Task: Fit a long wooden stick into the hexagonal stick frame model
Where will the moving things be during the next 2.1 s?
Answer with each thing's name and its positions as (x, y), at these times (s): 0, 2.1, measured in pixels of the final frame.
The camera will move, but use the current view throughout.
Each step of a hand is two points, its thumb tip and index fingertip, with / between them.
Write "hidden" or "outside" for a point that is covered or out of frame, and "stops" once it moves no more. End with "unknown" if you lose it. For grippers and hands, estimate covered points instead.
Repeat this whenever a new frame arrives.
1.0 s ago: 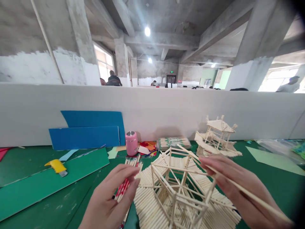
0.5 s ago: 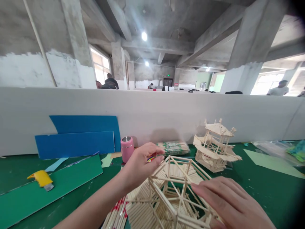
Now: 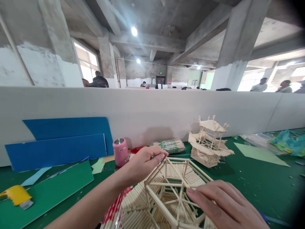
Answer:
long wooden stick: (187, 184) (180, 188)
left hand: (166, 154)/(172, 159) (168, 169)/(173, 172)
right hand: (199, 213)/(187, 193) (191, 211)/(180, 194)

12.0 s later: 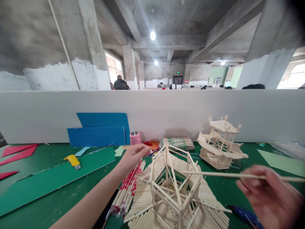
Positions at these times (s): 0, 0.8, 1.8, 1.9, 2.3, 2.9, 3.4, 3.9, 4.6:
long wooden stick: (243, 176) (187, 150) (186, 151) (186, 151) (186, 151) (186, 151) (185, 150) (186, 151) (188, 155)
hexagonal stick frame model: (175, 191) (168, 171) stops
left hand: (152, 148)/(153, 153) (154, 155)/(158, 155) (154, 156)/(158, 157) (155, 156)/(158, 157) (154, 155)/(158, 157) (155, 158)/(158, 159) (156, 157)/(159, 161) (156, 157)/(159, 161) (154, 155)/(158, 157)
right hand: (252, 164)/(240, 167) (201, 143)/(195, 146) (200, 145)/(195, 148) (200, 145)/(195, 148) (201, 145)/(195, 148) (199, 145)/(194, 147) (198, 145)/(194, 147) (197, 148)/(194, 147) (200, 153)/(198, 152)

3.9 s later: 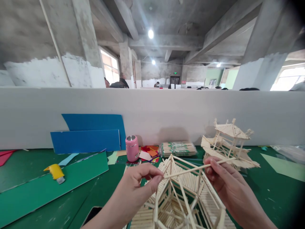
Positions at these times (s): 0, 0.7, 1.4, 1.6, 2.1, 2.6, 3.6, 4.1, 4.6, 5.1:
long wooden stick: (200, 167) (205, 175) (205, 176) (205, 177) (205, 176) (205, 176) (199, 171) (200, 170) (203, 173) (209, 177)
right hand: (213, 162)/(208, 161) (221, 171)/(215, 168) (221, 174)/(217, 171) (220, 174)/(216, 171) (220, 173)/(215, 170) (219, 173)/(214, 169) (213, 166)/(208, 163) (211, 166)/(207, 162) (214, 172)/(211, 169) (219, 179)/(216, 175)

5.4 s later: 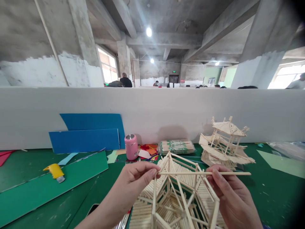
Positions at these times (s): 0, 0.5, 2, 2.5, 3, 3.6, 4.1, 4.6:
left hand: (158, 169)/(161, 171) (159, 169)/(162, 171) (174, 170)/(173, 182) (175, 171)/(174, 180) (167, 181)/(173, 176) (175, 170)/(171, 181) (175, 171)/(171, 183) (174, 171)/(174, 182)

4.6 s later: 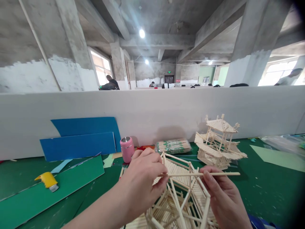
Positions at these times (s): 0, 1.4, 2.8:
left hand: (166, 172)/(167, 183) (148, 176)/(155, 179) (164, 173)/(165, 182)

